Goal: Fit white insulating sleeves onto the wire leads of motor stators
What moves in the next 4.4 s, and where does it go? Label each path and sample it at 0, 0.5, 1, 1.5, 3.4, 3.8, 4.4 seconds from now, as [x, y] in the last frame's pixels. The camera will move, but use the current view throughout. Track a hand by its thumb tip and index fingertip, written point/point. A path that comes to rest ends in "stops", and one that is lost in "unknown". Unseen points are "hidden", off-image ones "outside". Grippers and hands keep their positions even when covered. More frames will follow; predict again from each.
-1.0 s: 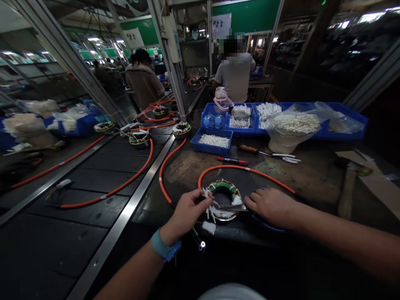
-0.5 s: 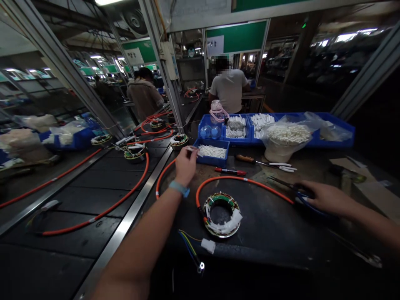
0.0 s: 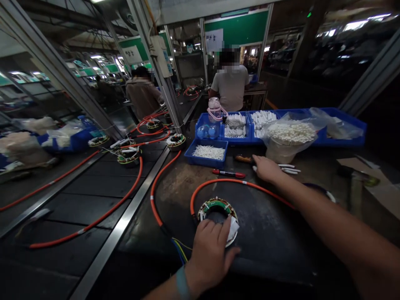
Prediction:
motor stator with orange cable: [217, 221] [218, 223] [218, 223] [218, 222] [212, 231] [218, 235] [208, 251]
wooden-handled awl: [248, 160] [286, 186] [261, 179] [252, 186] [241, 224] stops
left hand: [240, 254]/[235, 223] [230, 246]/[228, 238] [230, 241]/[228, 241] [231, 243]/[228, 236] [261, 297]/[249, 241] [230, 244]/[230, 231] [185, 229]/[206, 247]
right hand: [258, 166]/[253, 159] [268, 196]/[261, 188] [249, 189]/[245, 191] [234, 200]/[234, 197] unknown

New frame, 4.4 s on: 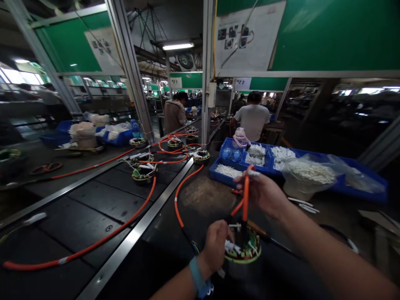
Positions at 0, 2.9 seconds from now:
motor stator with orange cable: [241, 245] [211, 212]
left hand: [223, 222]/[234, 246] [220, 228]/[220, 220]
right hand: [247, 176]/[244, 179] [276, 251]/[267, 245]

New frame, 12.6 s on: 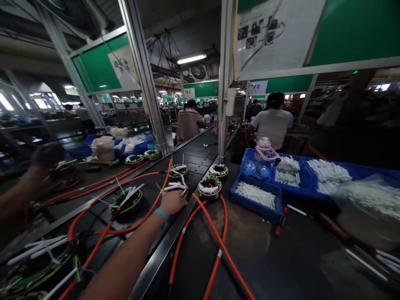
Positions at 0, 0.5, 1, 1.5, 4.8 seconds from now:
motor stator with orange cable: [175, 192] [182, 223] [273, 272] [270, 267] hidden
left hand: [186, 200]/[183, 195] [205, 246]/[201, 240] outside outside unknown

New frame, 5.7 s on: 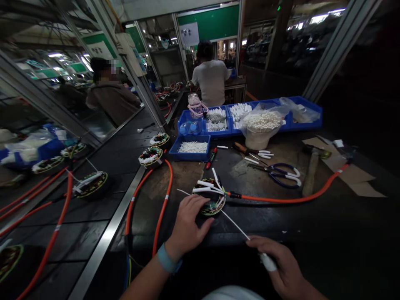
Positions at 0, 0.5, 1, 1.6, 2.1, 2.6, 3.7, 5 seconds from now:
motor stator with orange cable: [209, 197] [209, 196] [210, 196] [210, 195] [209, 195] [208, 193] [209, 197] [201, 200]
thin white cable tie: [235, 225] [236, 222] [236, 222] [225, 212] [221, 206] [214, 215] hidden hidden
left hand: [210, 218]/[210, 201] [216, 214]/[214, 205] [216, 213]/[213, 205] [218, 207]/[217, 202] [217, 201]/[222, 200] [221, 210]/[226, 207] [213, 218]/[209, 208] [203, 222]/[201, 208]
right hand: [267, 259]/[258, 251] [268, 257]/[259, 248] [268, 258]/[260, 249] [236, 224]/[229, 220] [225, 210]/[228, 206] [230, 215]/[235, 226] unknown

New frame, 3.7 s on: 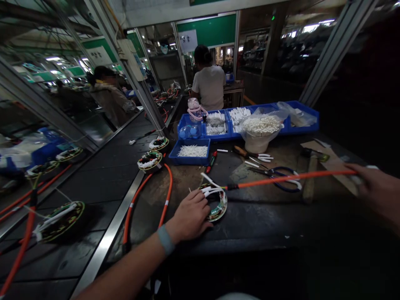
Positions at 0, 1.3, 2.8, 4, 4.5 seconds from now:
motor stator with orange cable: [211, 203] [202, 205] [195, 209] [203, 212] [205, 211]
left hand: [216, 223]/[211, 214] [206, 229]/[203, 213] [196, 220]/[201, 193] [198, 230]/[201, 221] [206, 231]/[206, 215]

